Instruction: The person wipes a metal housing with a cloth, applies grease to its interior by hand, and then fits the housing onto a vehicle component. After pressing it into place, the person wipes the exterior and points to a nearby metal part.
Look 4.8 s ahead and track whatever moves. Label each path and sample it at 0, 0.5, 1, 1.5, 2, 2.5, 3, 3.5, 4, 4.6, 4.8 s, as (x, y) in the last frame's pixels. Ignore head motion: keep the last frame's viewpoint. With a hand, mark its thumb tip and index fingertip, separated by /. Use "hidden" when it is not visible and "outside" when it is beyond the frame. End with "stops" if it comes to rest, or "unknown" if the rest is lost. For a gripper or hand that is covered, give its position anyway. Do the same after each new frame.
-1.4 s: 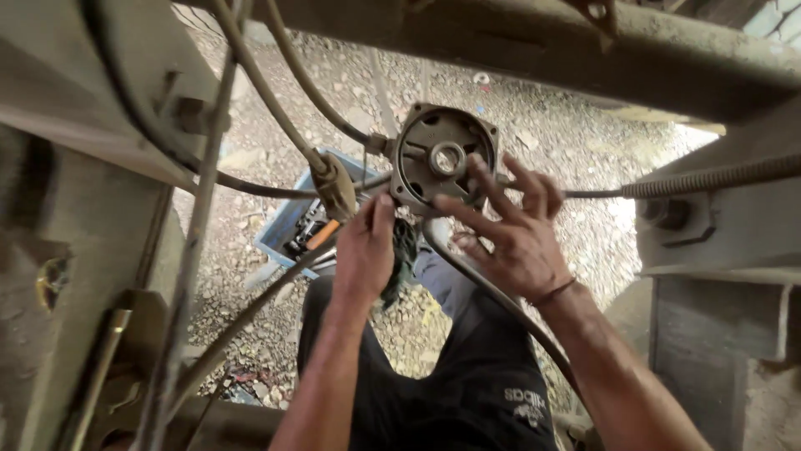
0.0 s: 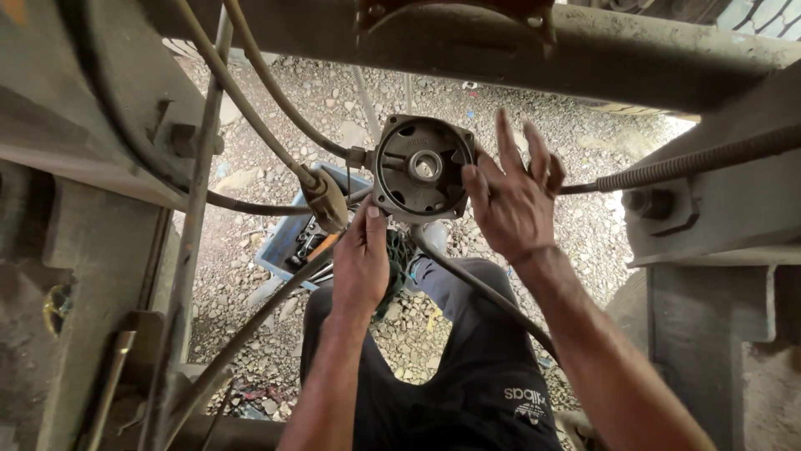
round metal valve housing: (424, 167) (420, 166) (419, 162) (412, 157) (421, 169) stops
right hand: (470, 177)/(478, 147) (454, 231)/(462, 184) (385, 203)/(385, 145) (366, 208)/(377, 143) (461, 217)/(459, 177) (376, 238)/(381, 184) (451, 183)/(457, 139) (408, 256)/(405, 211) (439, 235)/(441, 220) (412, 253)/(437, 196) (427, 275)/(439, 229)

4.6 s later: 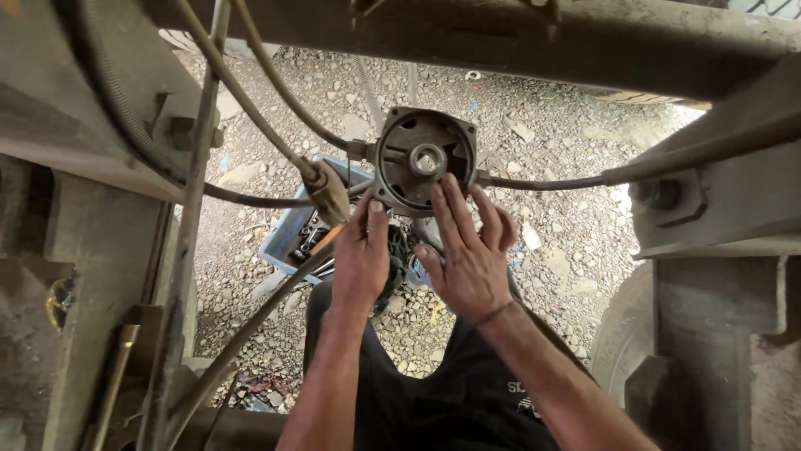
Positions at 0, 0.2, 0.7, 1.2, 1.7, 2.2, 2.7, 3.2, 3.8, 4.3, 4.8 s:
round metal valve housing: (425, 160) (422, 161) (419, 161) (425, 159) (418, 163) (404, 144) (412, 164) (418, 147) (405, 175) (395, 162) (395, 162)
dark green cloth: (398, 263) (396, 261) (392, 255) (384, 293) (393, 264) (395, 263) (396, 268) (400, 268) (432, 272) (425, 281) (418, 289)
left hand: (377, 204)/(374, 186) (378, 204)/(374, 188) (371, 205)/(374, 188) (373, 207)/(374, 187) (375, 205)/(376, 188) (374, 204)/(376, 187) (381, 205)/(375, 190) (379, 208)/(380, 191) (397, 205)/(396, 186) (345, 246)/(363, 233) (413, 269)/(423, 260)
right hand: (416, 245)/(441, 187) (431, 268)/(443, 222) (399, 265)/(415, 211) (370, 227)/(383, 174) (441, 193)/(457, 166) (373, 187)/(373, 133) (465, 205)/(469, 162) (383, 170)/(391, 115) (374, 305)/(370, 280) (297, 308)/(282, 286) (433, 287)/(443, 276)

